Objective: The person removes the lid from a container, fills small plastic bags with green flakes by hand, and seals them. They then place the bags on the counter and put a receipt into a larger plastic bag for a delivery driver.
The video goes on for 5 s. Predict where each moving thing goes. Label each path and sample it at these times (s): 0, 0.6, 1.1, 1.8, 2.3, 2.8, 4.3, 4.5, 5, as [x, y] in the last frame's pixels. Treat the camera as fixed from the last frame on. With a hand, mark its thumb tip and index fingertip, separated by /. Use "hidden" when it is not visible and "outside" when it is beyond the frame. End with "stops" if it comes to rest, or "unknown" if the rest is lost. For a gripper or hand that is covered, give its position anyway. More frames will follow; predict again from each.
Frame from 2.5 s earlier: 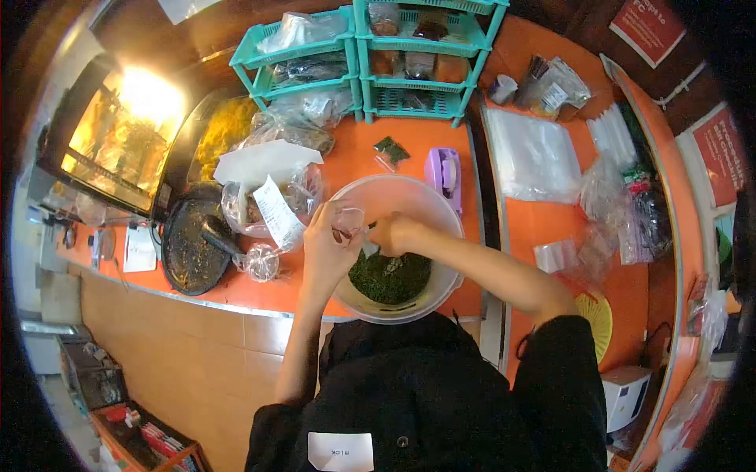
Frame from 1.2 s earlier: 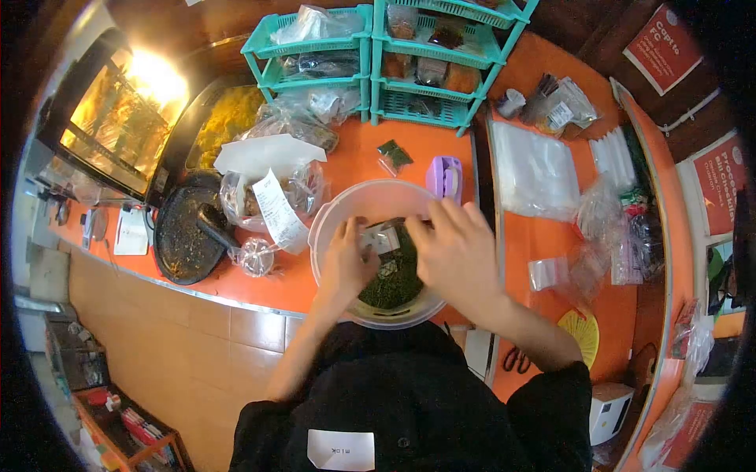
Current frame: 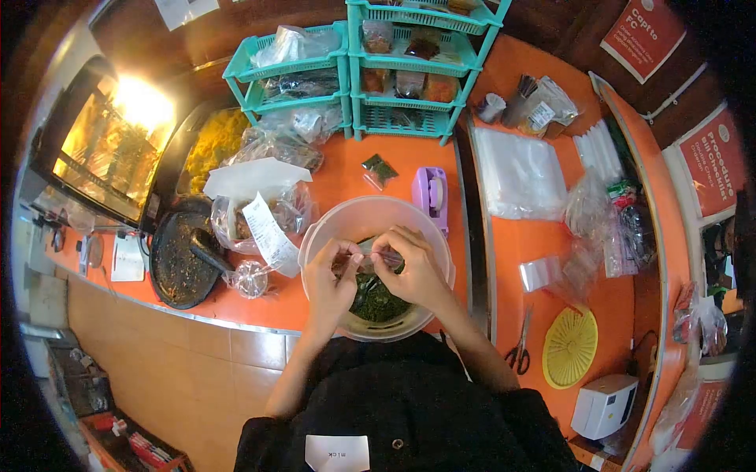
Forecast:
small clear zip bag: [365, 257] [365, 260] [382, 206] [377, 171] stops
small clear zip bag: [367, 255] [367, 255] [367, 255] [368, 258] [362, 251] [373, 250] [332, 228] stops
left hand: [356, 255]/[354, 253] [353, 254]/[358, 255] [355, 200]/[354, 189] [336, 245]/[335, 228] [362, 243]/[362, 240] [375, 265]/[369, 266] [349, 233]/[329, 209] [347, 232]/[328, 210] [343, 229]/[324, 210]
right hand: [376, 256]/[381, 250] [371, 257]/[374, 249] [408, 254]/[410, 253] [378, 245]/[377, 242] [375, 262]/[378, 259] [381, 264]/[384, 265] [392, 287]/[385, 277] [395, 284]/[389, 277] [361, 282]/[357, 275]

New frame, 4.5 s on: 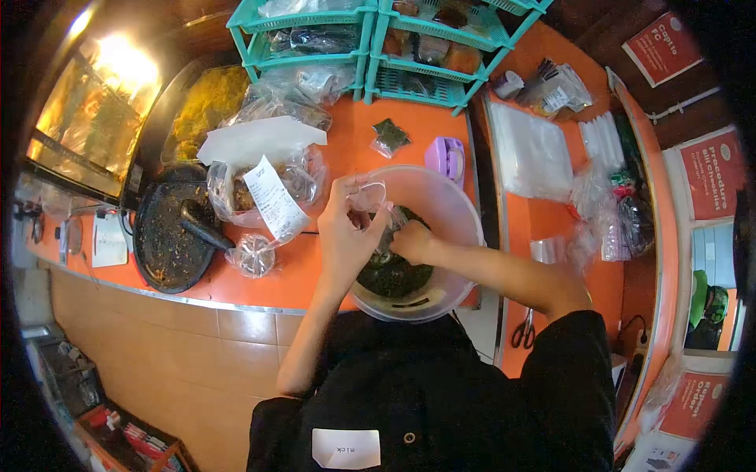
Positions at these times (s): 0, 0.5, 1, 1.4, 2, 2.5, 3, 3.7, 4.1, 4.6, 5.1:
small clear zip bag: [367, 198] [363, 199] [359, 194] [360, 210] [385, 234] [394, 233] [392, 239] [377, 239] [392, 231] [424, 107] [406, 111]
small dark spoon: hidden hidden hidden [399, 247] hidden hidden hidden hidden hidden [396, 266] hidden
left hand: [385, 205]/[364, 179] [382, 201]/[360, 179] [380, 202]/[358, 179] [381, 225]/[366, 189] [395, 248]/[392, 204] [406, 240]/[393, 227] [383, 230]/[386, 225] [378, 236]/[381, 234] [375, 219]/[377, 219] [371, 209]/[365, 227] [373, 212]/[367, 223]
right hand: [410, 258]/[403, 250] [377, 255]/[372, 248] [376, 254]/[377, 255] [412, 232]/[410, 229] [471, 235]/[469, 224] [415, 242]/[422, 225] [424, 235]/[430, 230] [407, 240]/[414, 234] [435, 230]/[440, 230] [407, 195]/[407, 177] [397, 225]/[390, 217]

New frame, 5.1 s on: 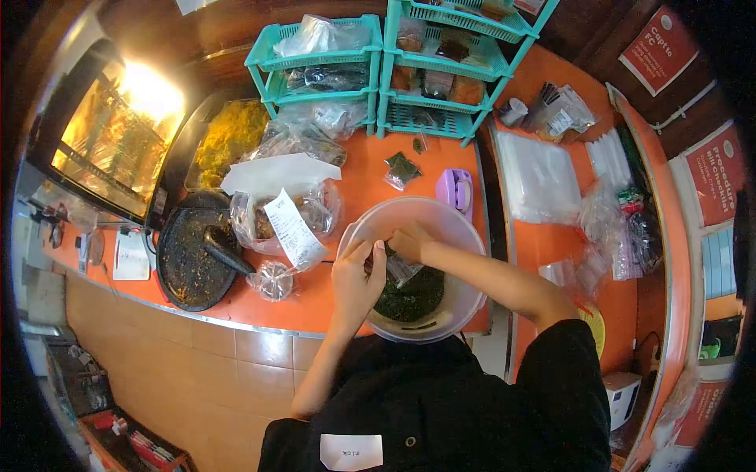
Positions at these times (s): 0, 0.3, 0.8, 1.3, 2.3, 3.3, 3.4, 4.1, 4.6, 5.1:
small clear zip bag: [403, 269] [406, 261] [415, 243] [428, 247] [438, 247] [373, 237] [373, 237] [369, 235] [370, 233] [374, 240]
left hand: [380, 243]/[376, 253] [387, 248]/[381, 252] [404, 251]/[404, 235] [408, 237]/[408, 233] [428, 268]/[416, 230] [388, 239]/[375, 231] [390, 238]/[380, 237] [389, 240]/[377, 235] [387, 239]/[365, 220] [388, 252]/[375, 220]
right hand: [408, 255]/[402, 247] [412, 248]/[413, 245] [420, 242]/[415, 220] [429, 253]/[431, 252] [436, 236]/[437, 232] [412, 293]/[402, 286] [411, 294]/[401, 287] [379, 278]/[377, 270] [381, 273]/[379, 273] [438, 240]/[433, 241]

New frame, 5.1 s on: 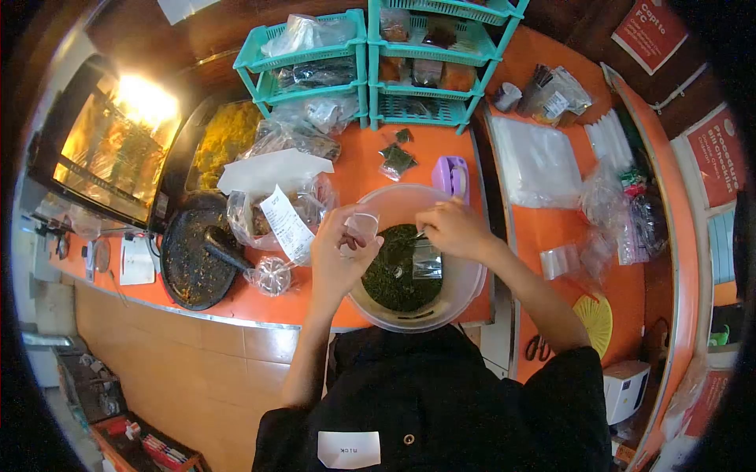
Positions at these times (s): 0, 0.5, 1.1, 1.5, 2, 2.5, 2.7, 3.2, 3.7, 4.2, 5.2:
small clear zip bag: [360, 229] [382, 239] [383, 233] [381, 245] [377, 240] [375, 241] [380, 244] [391, 233] [386, 137] stops
small clear zip bag: [426, 262] [426, 262] [426, 262] [426, 262] [426, 262] [426, 262] [426, 262] [426, 262] [426, 262] [426, 262] [408, 248]
small dark spoon: [415, 244] hidden hidden hidden hidden hidden hidden [391, 274] [391, 274] hidden hidden
left hand: [377, 241]/[362, 209] [397, 248]/[387, 214] [396, 241]/[380, 222] [369, 232]/[367, 230] [365, 240]/[369, 229] [373, 243]/[377, 235] [365, 237]/[368, 235] [360, 230]/[357, 228] [361, 233]/[359, 229] [367, 238]/[364, 234] [404, 254]/[399, 262]
right hand: [429, 227]/[425, 228] [425, 236]/[419, 221] [398, 239]/[401, 220] [411, 234]/[416, 230] [403, 234]/[408, 231] [395, 240]/[399, 235] [407, 237]/[413, 234] [414, 227]/[426, 226] [409, 235]/[408, 232] [422, 249]/[419, 244] [416, 256]/[421, 254]

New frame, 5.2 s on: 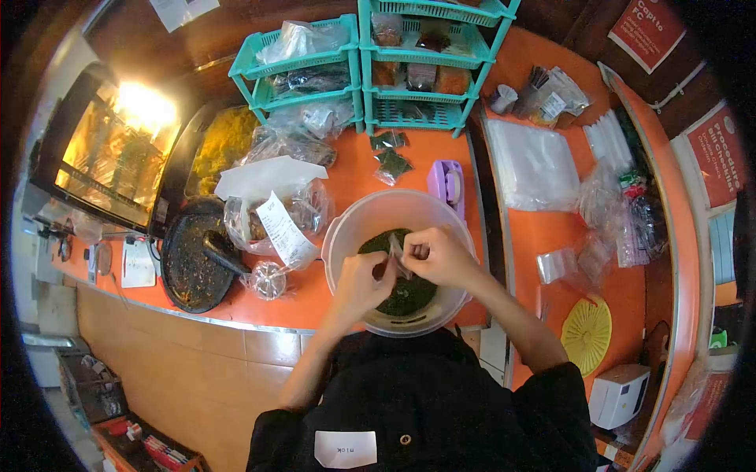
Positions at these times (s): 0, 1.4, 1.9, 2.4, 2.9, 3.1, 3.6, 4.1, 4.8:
small clear zip bag: [397, 254] [355, 231] [344, 227] [341, 224] [345, 226] [349, 228] [390, 246] [379, 242] [383, 252]
small dark spoon: hidden hidden hidden hidden [386, 266] [402, 254] hidden hidden hidden
left hand: [394, 260]/[389, 267] [374, 240]/[347, 207] [361, 233]/[324, 225] [361, 232]/[347, 233] [362, 237]/[349, 232] [370, 240]/[348, 217] [404, 262]/[392, 217] [399, 247]/[383, 221] [374, 246]/[373, 245]
right hand: [405, 261]/[411, 259] [409, 276]/[403, 268] [369, 253]/[367, 248] [373, 252]/[355, 244] [392, 257]/[388, 259] [415, 246]/[412, 246] [424, 257]/[419, 245] [399, 257]/[397, 232] [400, 246]/[407, 241]

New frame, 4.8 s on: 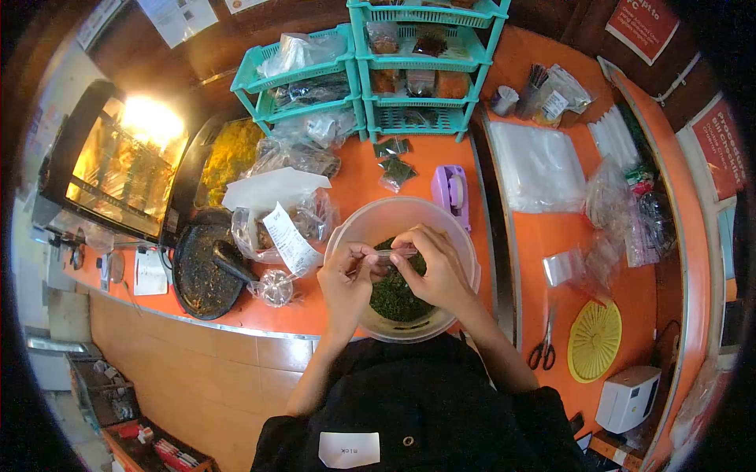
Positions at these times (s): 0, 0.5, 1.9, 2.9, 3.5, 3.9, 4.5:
small clear zip bag: [387, 258] [385, 260] [388, 152] stops
stack of small empty zip bags: [563, 268] [563, 268] [563, 268] [563, 268] [573, 277] [539, 294] [526, 308]
left hand: [372, 254]/[371, 253] [374, 257]/[374, 256] [355, 242]/[353, 237] [363, 241]/[363, 258] [547, 318]/[558, 275] [533, 313]/[538, 275] [519, 324]/[536, 289]
right hand: [397, 253]/[404, 249] [393, 257]/[397, 252] [408, 256]/[400, 245] [573, 263]/[580, 260] [581, 285]/[588, 282] [567, 306]/[569, 300] [537, 315]/[543, 307]

